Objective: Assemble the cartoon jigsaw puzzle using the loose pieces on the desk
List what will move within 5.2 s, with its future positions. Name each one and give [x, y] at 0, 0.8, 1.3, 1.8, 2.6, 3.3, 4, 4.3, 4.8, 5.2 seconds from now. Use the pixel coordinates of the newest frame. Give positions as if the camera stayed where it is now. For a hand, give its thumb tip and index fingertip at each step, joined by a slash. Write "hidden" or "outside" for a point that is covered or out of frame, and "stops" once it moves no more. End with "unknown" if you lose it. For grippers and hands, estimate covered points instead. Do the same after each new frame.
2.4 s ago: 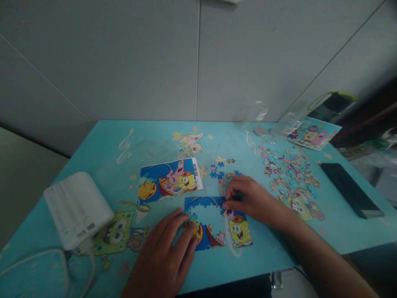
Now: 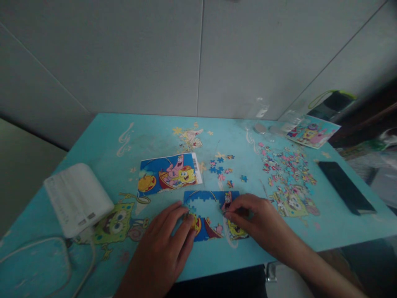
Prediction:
left hand: [190, 232]/[194, 221] [190, 230]/[195, 221] [190, 230]/[195, 220] [190, 231]/[195, 221] [191, 229]/[196, 220] [192, 227]/[195, 221] [198, 226]/[196, 214] stops
right hand: [228, 214]/[227, 216] [229, 217]/[223, 207] [231, 215]/[233, 215] [255, 261]/[239, 242] [255, 255]/[240, 243] [261, 264]/[243, 245] [219, 206]/[220, 206] [197, 187]/[197, 186] [203, 194]/[197, 189] [205, 196]/[201, 188]

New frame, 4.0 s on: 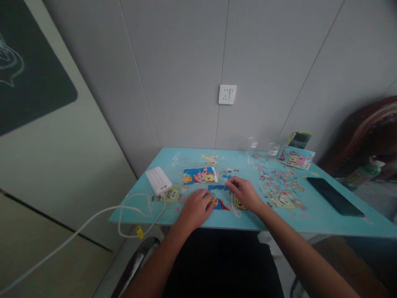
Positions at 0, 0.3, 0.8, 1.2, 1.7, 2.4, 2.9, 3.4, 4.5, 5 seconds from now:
blue jigsaw piece: hidden hidden hidden hidden hidden hidden hidden hidden [232, 192] [244, 173]
right hand: [227, 185]/[228, 190] [215, 180]/[215, 183] [219, 185]/[215, 184] [220, 187]/[218, 185] [223, 188]/[220, 187] [226, 198]/[224, 195] [227, 199]/[223, 195] [226, 199]/[223, 195] [237, 194]/[235, 193] [245, 174]/[245, 172]

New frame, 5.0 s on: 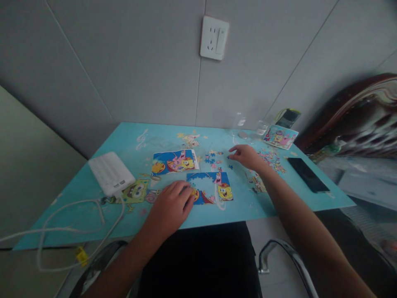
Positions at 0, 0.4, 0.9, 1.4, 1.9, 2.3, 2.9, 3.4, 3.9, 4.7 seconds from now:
blue jigsaw piece: [231, 166] [230, 168] [229, 169] [199, 179] [200, 185] [197, 187] [196, 186] [216, 158] [227, 160] [229, 166]
right hand: [230, 157]/[230, 154] [230, 166]/[232, 166] [231, 170]/[232, 170] [204, 177]/[198, 177] [202, 184]/[198, 186] [201, 187]/[197, 189] [200, 188]/[197, 190] [220, 159]/[217, 157] [231, 162]/[228, 162] [229, 160]/[227, 160]

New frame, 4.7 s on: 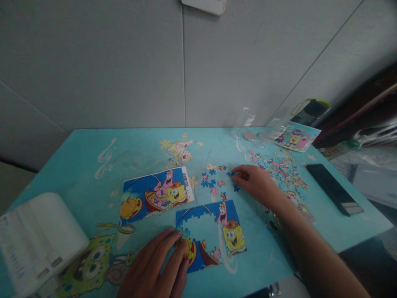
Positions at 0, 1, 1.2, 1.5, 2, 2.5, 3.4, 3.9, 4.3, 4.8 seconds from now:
blue jigsaw piece: [205, 184] [205, 184] [205, 184] [205, 190] [203, 191] [206, 191] [190, 231] [192, 234] stops
right hand: [235, 177]/[232, 175] [206, 188]/[210, 184] [209, 185]/[208, 183] [214, 186]/[203, 186] [206, 193]/[203, 189] [210, 193]/[208, 192] [199, 232]/[187, 233] [198, 233]/[191, 238] [199, 232]/[193, 236] [199, 233]/[186, 237]

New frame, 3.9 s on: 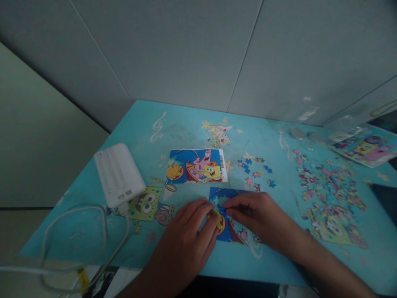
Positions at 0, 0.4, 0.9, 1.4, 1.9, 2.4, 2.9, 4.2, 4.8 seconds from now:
blue jigsaw piece: [223, 209] [223, 210] [223, 210] [222, 210] [266, 163] hidden hidden hidden hidden
blue and pink jigsaw piece: [247, 171] [247, 171] [247, 171] [247, 171] [247, 171] [247, 171] [247, 171] [239, 166] [255, 198]
right hand: [229, 211]/[221, 213] [229, 211]/[224, 212] [230, 211]/[218, 210] [229, 211]/[222, 211] [271, 166]/[265, 162] [270, 161]/[265, 157] [265, 162]/[261, 158] [241, 168]/[237, 164] [256, 196]/[250, 198]

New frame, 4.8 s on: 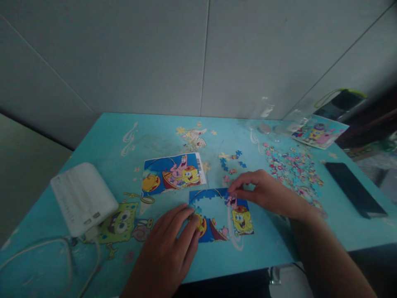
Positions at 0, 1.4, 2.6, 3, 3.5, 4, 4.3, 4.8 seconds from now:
blue and pink jigsaw piece: [230, 194] [228, 204] [225, 207] [225, 200] [223, 200] stops
right hand: [231, 192]/[227, 195] [232, 205]/[229, 207] [228, 207]/[228, 209] [231, 194]/[228, 197] [226, 203]/[225, 200] stops

